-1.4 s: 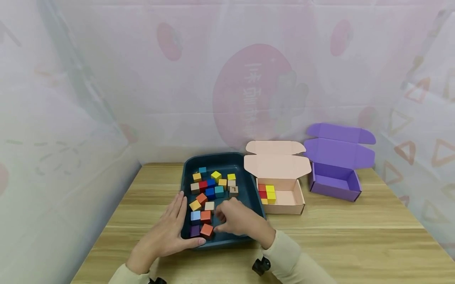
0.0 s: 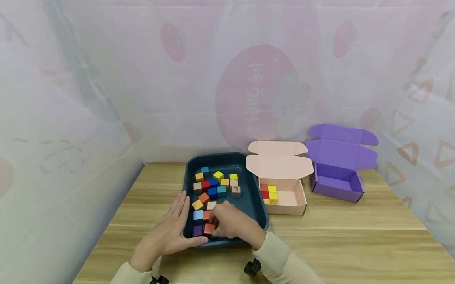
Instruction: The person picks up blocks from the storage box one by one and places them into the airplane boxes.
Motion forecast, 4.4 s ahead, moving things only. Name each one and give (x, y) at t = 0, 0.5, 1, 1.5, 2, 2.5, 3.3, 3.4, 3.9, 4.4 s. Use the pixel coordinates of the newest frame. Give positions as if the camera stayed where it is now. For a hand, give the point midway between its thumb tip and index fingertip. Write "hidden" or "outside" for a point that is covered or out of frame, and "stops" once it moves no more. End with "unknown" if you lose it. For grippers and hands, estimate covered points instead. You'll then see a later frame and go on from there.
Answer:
orange-red block: (209, 229) (228, 206) (266, 188) (278, 194) (277, 201) (278, 202) (275, 202) (275, 202) (275, 202) hidden
right hand: (204, 230) (224, 208) (261, 190) (274, 195) (274, 202) (277, 203) (274, 202) (272, 198) (247, 185) (232, 189)

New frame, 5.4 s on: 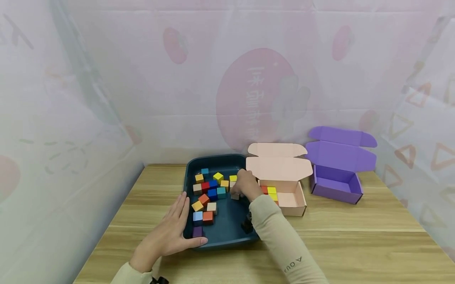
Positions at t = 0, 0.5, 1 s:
wooden block with dark marking: (235, 194) (236, 193) (245, 187)
right hand: (228, 188) (229, 189) (239, 187)

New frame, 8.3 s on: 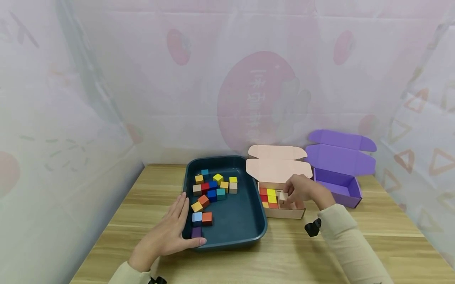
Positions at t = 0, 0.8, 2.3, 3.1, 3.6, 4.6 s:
orange-red block: (207, 218) (207, 218) (207, 218) (207, 218) (207, 217) (219, 207)
right hand: (279, 199) (283, 202) (239, 193) (206, 211) (204, 216) (216, 206)

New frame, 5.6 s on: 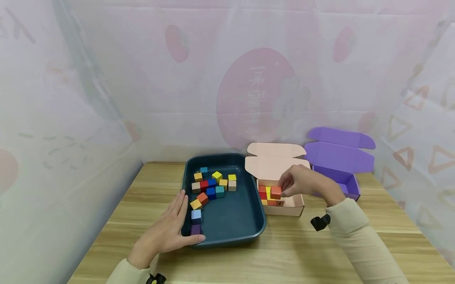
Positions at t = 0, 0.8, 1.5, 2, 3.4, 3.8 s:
orange-red block: (276, 192) (283, 202) (281, 203) (281, 203) hidden (281, 204)
right hand: (274, 193) (281, 203) (282, 203) (281, 203) (213, 200) (200, 207)

